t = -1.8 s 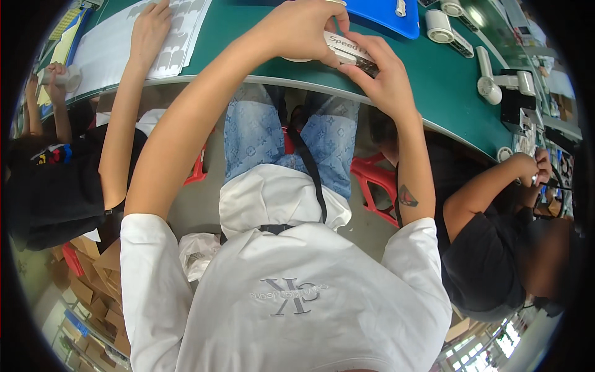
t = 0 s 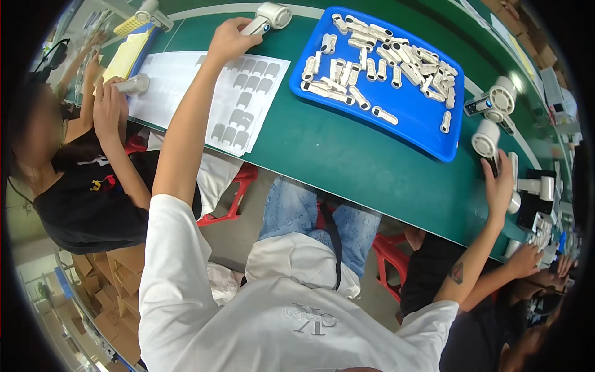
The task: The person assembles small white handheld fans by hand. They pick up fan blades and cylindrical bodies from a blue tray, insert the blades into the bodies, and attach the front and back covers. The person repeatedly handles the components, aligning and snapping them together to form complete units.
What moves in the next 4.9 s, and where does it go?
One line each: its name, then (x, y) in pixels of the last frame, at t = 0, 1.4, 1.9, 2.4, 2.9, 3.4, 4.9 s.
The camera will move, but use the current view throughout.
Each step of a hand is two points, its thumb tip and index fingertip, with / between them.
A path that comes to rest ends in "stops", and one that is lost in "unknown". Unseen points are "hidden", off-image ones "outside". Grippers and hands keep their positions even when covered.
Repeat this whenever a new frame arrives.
white handheld fan: (267, 19) (79, 140) stops
white handheld fan: (487, 144) (376, 172) (368, 186) (368, 186) (370, 173) (369, 183) (376, 208)
small white cover plate: hidden (441, 103) (403, 296) (396, 222) (377, 181) (376, 183) (374, 206)
left hand: (259, 38)/(251, 23) (359, 186)/(377, 144) (382, 315)/(412, 293) (363, 222)/(395, 190) (370, 173)/(382, 156) (371, 178)/(381, 165) (372, 200)/(377, 184)
right hand: (488, 162)/(499, 149) (441, 99)/(439, 90) (403, 308)/(412, 301) (402, 221)/(413, 196) (394, 177)/(395, 162) (392, 174)/(394, 166) (385, 202)/(392, 178)

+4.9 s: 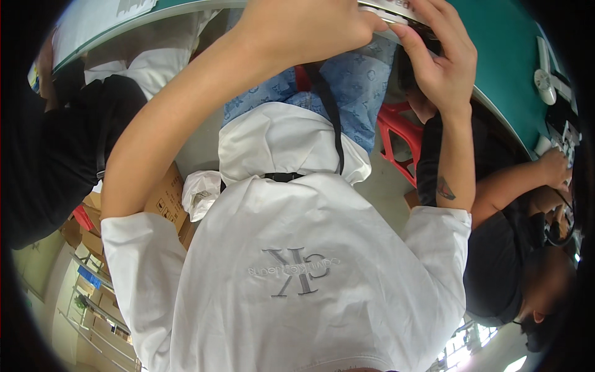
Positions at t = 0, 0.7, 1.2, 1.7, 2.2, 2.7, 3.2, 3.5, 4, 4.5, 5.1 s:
white handheld fan: (545, 75) (545, 75) (545, 75) (538, 56) hidden outside outside outside outside outside outside
small white cover plate: (389, 18) outside hidden hidden hidden hidden hidden hidden hidden hidden hidden
left hand: (379, 14)/outside outside unknown
right hand: (399, 27)/outside outside (533, 67)/(546, 63) (525, 55)/(543, 62) unknown

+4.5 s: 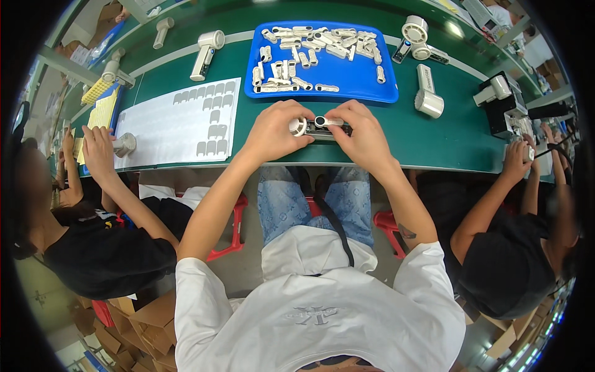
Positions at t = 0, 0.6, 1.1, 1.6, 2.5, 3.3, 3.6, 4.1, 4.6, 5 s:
white handheld fan: (314, 129) (316, 125) (298, 127) (305, 138) (336, 145) (337, 142) (337, 141) (335, 90) (219, 37) (226, 44)
small white cover plate: (328, 122) (326, 122) (310, 126) (313, 132) (334, 152) (339, 149) (339, 148) (356, 112) (223, 52) hidden
left hand: (306, 140)/(309, 118) (313, 136)/(316, 115) (303, 137)/(306, 119) (305, 145)/(308, 127) (330, 155)/(327, 136) (326, 152)/(330, 124) (322, 151)/(329, 125) (303, 119)/(273, 92) (230, 55)/(217, 55) (229, 63)/(212, 55)
right hand: (333, 128)/(330, 119) (334, 128)/(330, 118) (323, 133)/(324, 128) (322, 142)/(321, 125) (339, 157)/(332, 129) (342, 154)/(334, 127) (341, 155)/(335, 128) (354, 126)/(349, 98) (390, 97)/(396, 72) (420, 117)/(431, 89)

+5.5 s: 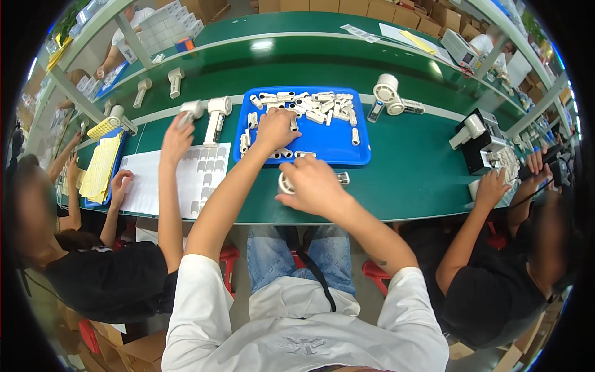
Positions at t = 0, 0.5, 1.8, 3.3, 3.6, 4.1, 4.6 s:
small white cover plate: (293, 124) (340, 152) (394, 181) (355, 210) (337, 209) (318, 217) (336, 233)
left hand: (297, 135)/(293, 116) (332, 168)/(352, 139) (364, 194)/(373, 171) (346, 212)/(350, 195) (337, 220)/(341, 201) (321, 227)/(325, 207) (331, 243)/(336, 217)
right hand: (284, 199)/(287, 171) (360, 156)/(353, 152) (403, 187)/(395, 177) (358, 224)/(364, 205) (341, 225)/(341, 212) (323, 230)/(323, 221) (328, 235)/(334, 229)

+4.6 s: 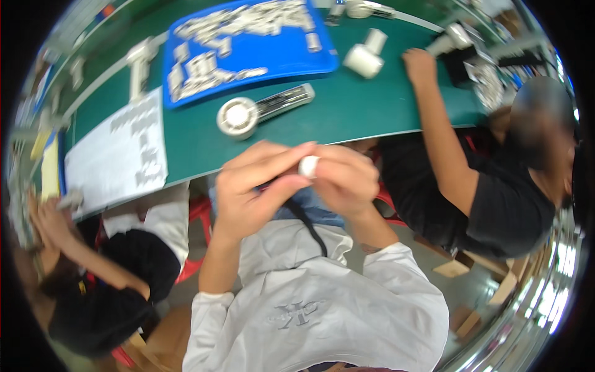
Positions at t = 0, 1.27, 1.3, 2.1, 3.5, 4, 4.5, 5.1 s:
small white cover plate: (310, 166) (330, 177) (329, 178) (326, 181) (320, 175) (313, 174) (307, 177) (297, 185)
left hand: (306, 181)/(306, 145) (303, 192)/(307, 184) (303, 193)/(308, 185) (303, 194)/(302, 189) (263, 183)/(258, 187) (258, 189)/(258, 186) (278, 199)/(269, 173) (279, 190)/(279, 173)
right hand: (299, 170)/(306, 162) (313, 186)/(323, 176) (313, 186)/(323, 175) (311, 188)/(319, 177) (316, 197)/(319, 157) (314, 192)/(311, 153) (311, 193)/(305, 157) (301, 196)/(294, 168)

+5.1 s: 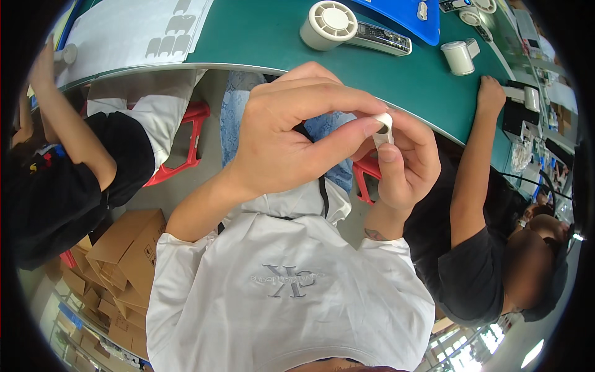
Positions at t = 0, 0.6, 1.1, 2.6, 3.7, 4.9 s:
small white cover plate: (383, 130) (365, 114) (365, 104) (357, 34) (360, 36) (361, 40)
left hand: (356, 124)/(375, 105) (348, 117)/(364, 95) (344, 93)/(355, 80) (336, 42)/(349, 20) (336, 42)/(350, 22) (337, 45)/(352, 27)
right hand: (377, 144)/(385, 109) (360, 134)/(367, 98) (347, 117)/(358, 80) (366, 43)/(365, 31) (368, 38)/(362, 25) (373, 44)/(359, 28)

